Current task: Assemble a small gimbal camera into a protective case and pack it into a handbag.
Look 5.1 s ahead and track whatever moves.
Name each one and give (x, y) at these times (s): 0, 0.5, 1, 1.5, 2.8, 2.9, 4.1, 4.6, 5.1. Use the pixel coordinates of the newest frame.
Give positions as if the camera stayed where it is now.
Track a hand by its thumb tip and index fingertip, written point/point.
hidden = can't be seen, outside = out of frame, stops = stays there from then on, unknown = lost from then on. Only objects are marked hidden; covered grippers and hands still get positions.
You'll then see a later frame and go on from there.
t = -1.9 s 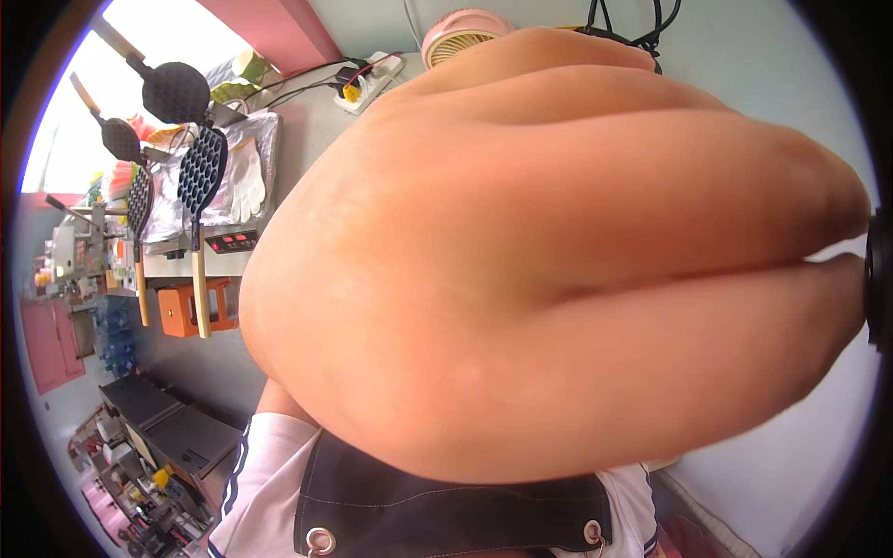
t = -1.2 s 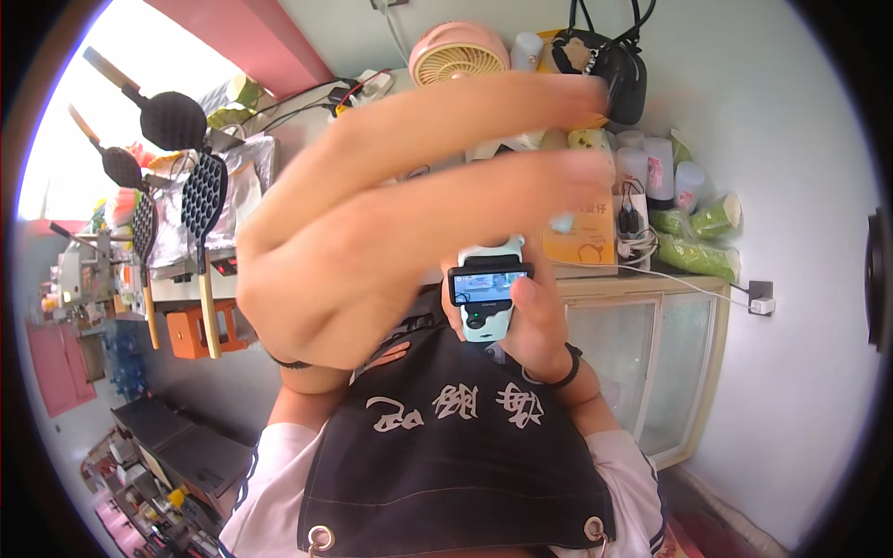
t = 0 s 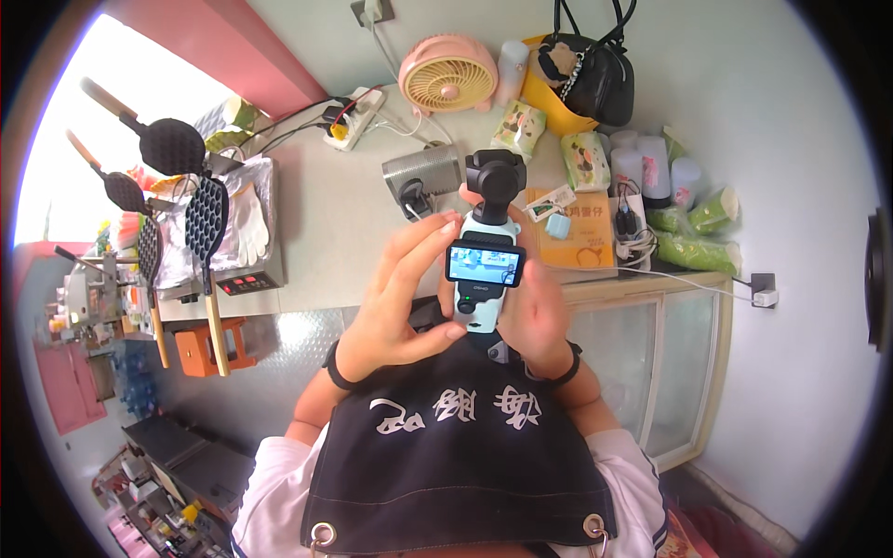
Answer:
small gimbal camera in light blue sleeve: (486, 258) (493, 256) (506, 265) (416, 231) (392, 263) (394, 264) (378, 268) (393, 294) (403, 300)
light blue gimbal head cap: (558, 226) (558, 226) (558, 226) (558, 226) hidden hidden (535, 205) (510, 217) (489, 261)
left hand: (468, 320)/(450, 221) (481, 334)/(461, 224) (492, 340)/(483, 243) (424, 246)/(420, 213) (412, 276)/(394, 250) (413, 276)/(395, 248) (398, 280)/(389, 244) (400, 305)/(398, 259) (412, 311)/(415, 267)
right hand: (541, 247)/(474, 191) (565, 265)/(477, 188) (561, 261)/(487, 206) (422, 233)/(420, 205) (542, 215)/(568, 204) (544, 216)/(569, 206) (531, 203)/(543, 187) (510, 236)/(511, 195) (498, 286)/(486, 235)

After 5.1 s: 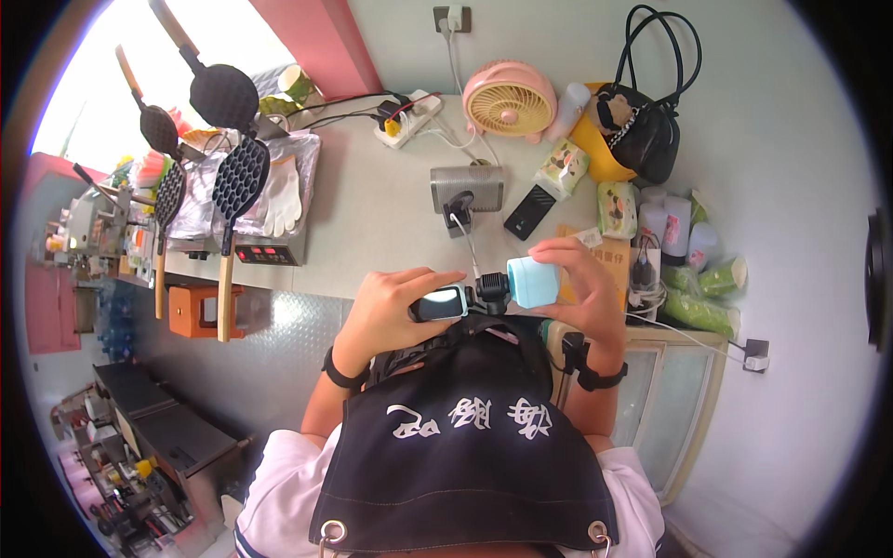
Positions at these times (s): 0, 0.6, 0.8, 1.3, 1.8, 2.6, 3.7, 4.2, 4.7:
small gimbal camera in light blue sleeve: (442, 303) (449, 299) (446, 300) (452, 307) (457, 305) (437, 299) (353, 274) (425, 252) (380, 253)
light blue gimbal head cap: (533, 282) (552, 271) (556, 278) (531, 291) (521, 292) (499, 284) (357, 252) (426, 226) (380, 227)
black handbag with plush charm: (640, 134) (640, 134) (640, 134) (640, 134) (640, 134) (640, 134) (671, 122) (626, 151) (505, 231)
left hand: (447, 316)/(462, 274) (452, 311)/(466, 269) (450, 308)/(465, 268) (461, 316)/(470, 279) (471, 315)/(475, 281) (454, 312)/(447, 246) (365, 276)/(361, 273) (427, 248)/(431, 237) (384, 251)/(389, 243)
right hand: (535, 307)/(537, 258) (547, 302)/(558, 249) (551, 306)/(565, 254) (535, 321)/(537, 268) (527, 327)/(526, 268) (498, 321)/(491, 257) (737, 51)/(736, 69) unknown

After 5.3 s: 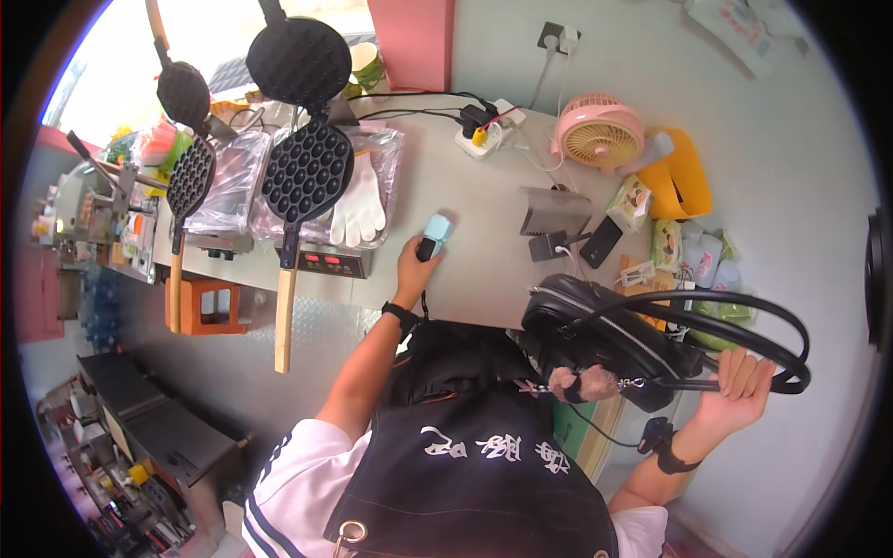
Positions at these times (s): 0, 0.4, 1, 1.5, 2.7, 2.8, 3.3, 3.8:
small gimbal camera in light blue sleeve: (428, 246) (458, 206) (448, 211) stops
light blue gimbal head cap: (438, 227) (473, 196) stops
black handbag with plush charm: (603, 342) (643, 361) (629, 364) (634, 381) (488, 289) (490, 283) (490, 289) (490, 297)
left hand: (439, 250)/(427, 238) (457, 214)/(457, 199) (491, 281)/(492, 246) (493, 298)/(498, 266) (411, 281)/(413, 263) (411, 273)/(414, 254) (418, 264)/(412, 262) (427, 272)/(415, 276)
right hand: (774, 359)/(750, 395) (766, 401)/(743, 424) (758, 402)/(735, 430) (753, 416)/(728, 441) (550, 328)/(562, 307) (561, 330)/(583, 308) (577, 359)/(586, 354) (549, 378)/(551, 367)

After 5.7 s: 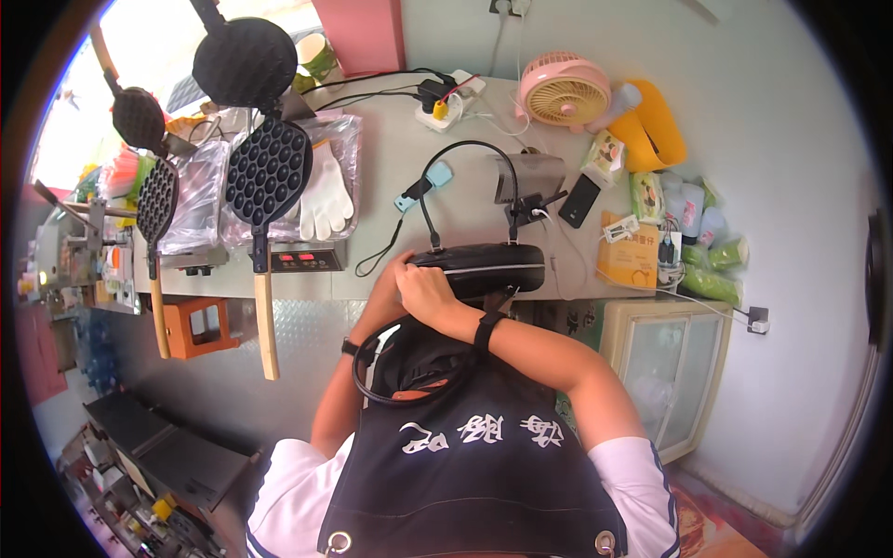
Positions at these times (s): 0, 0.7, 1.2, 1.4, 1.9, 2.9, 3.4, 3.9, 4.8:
small gimbal camera in light blue sleeve: (417, 190) (417, 190) (417, 190) (417, 190) (417, 190) (424, 187) (384, 230) (390, 255) (422, 269)
light blue gimbal head cap: (440, 173) (440, 173) (440, 173) (440, 173) (440, 173) (441, 175) (398, 205) (388, 207) (392, 226)
flat light blue screen cover: hidden hidden hidden hidden hidden (476, 295) (509, 279) (483, 272) (419, 262)
left hand: (420, 292)/(409, 251) (427, 299)/(424, 254) (418, 301)/(440, 291) (441, 290)/(447, 263) (441, 292)/(443, 257) (424, 199)/(412, 179) (389, 241)/(365, 224) (410, 259)/(397, 235) (421, 269)/(397, 238)
right hand: (406, 281)/(403, 263) (548, 269)/(553, 275) (516, 291)/(513, 287) (501, 294)/(505, 256) (452, 285)/(439, 271) (477, 297)/(481, 289) (510, 275)/(511, 258) (499, 262)/(496, 242) (438, 264)/(454, 260)

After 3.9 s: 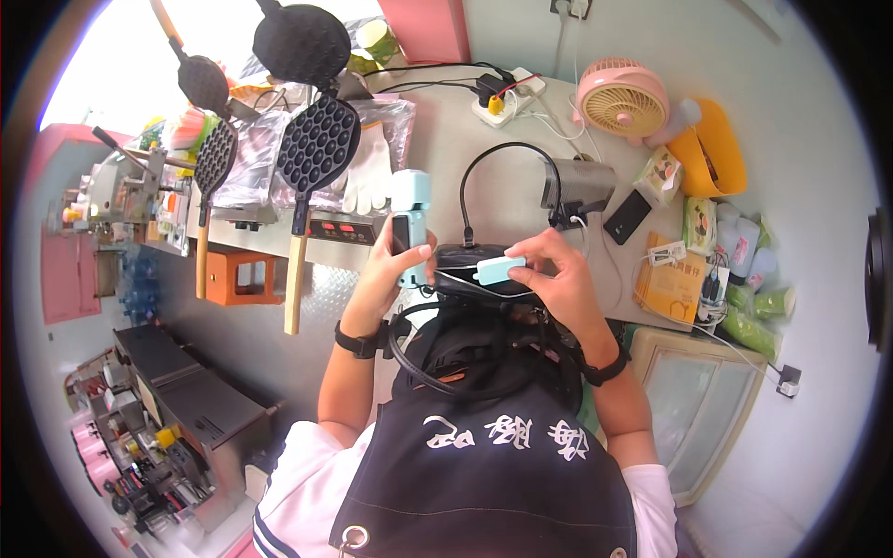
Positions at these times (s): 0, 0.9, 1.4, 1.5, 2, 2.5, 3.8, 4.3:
small gimbal camera in light blue sleeve: (409, 237) (441, 255) (440, 259) (441, 260) (439, 274) (437, 271) (425, 223) (448, 216)
light blue gimbal head cap: (410, 191) (413, 210) (432, 207) (435, 208) (448, 225) (435, 218) (408, 146) (408, 149)
black handbag with plush charm: (488, 269) (488, 269) (488, 269) (488, 269) (488, 269) (509, 274) (503, 275) (508, 282)
flat light blue screen cover: (500, 269) (437, 249) (439, 252) (441, 252) (440, 272) (435, 264) (416, 195) (432, 186)
light blue and black handle extension: hidden hidden hidden hidden hidden hidden (499, 286) (515, 296)
left hand: (428, 244)/(423, 220) (438, 256)/(423, 223) (430, 240)/(435, 210) (428, 239)/(435, 206) (427, 252)/(449, 230) (444, 268)/(446, 232) (422, 190)/(449, 178) (427, 185)/(462, 169)
right hand: (519, 262)/(517, 240) (452, 252)/(469, 251) (444, 262)/(460, 244) (445, 259)/(463, 243) (447, 261)/(473, 249) (519, 281)/(509, 268) (511, 286)/(506, 265) (505, 327)/(495, 275)

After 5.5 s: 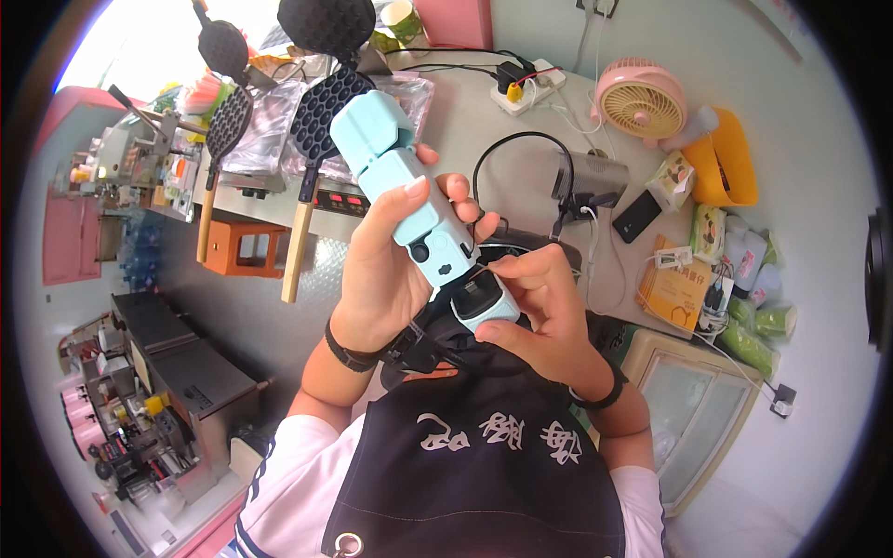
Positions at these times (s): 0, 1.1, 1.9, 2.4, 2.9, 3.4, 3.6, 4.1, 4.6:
small gimbal camera in light blue sleeve: (416, 216) (423, 217) (413, 205) (403, 207) (409, 220) (417, 253) (423, 252) (433, 245) (443, 250)
light blue gimbal head cap: (371, 130) (349, 139) (356, 130) (342, 133) (348, 138) (343, 156) (348, 157) (354, 159) (343, 182)
flat light blue screen cover: (396, 183) (397, 189) (389, 177) (380, 180) (385, 189) (386, 216) (391, 216) (408, 218) (429, 240)
light blue and black handle extension: (483, 300) (483, 282) (483, 285) (495, 290) (483, 299) (506, 330) (505, 328) (523, 320) (535, 311)
left hand: (408, 177)/(427, 148) (436, 184)/(425, 151) (402, 160)/(413, 144) (389, 166)/(398, 144) (393, 172)/(405, 151) (407, 205)/(425, 166) (414, 211)/(425, 168) (451, 232)/(428, 167) (508, 303)/(424, 165)
right hand: (477, 330)/(498, 268) (474, 287)/(495, 253) (502, 284)/(465, 252) (497, 298)/(479, 259) (481, 314)/(485, 244) (493, 352)/(539, 289) (489, 346)/(537, 287) (519, 326)/(552, 273) (534, 317)/(566, 269)

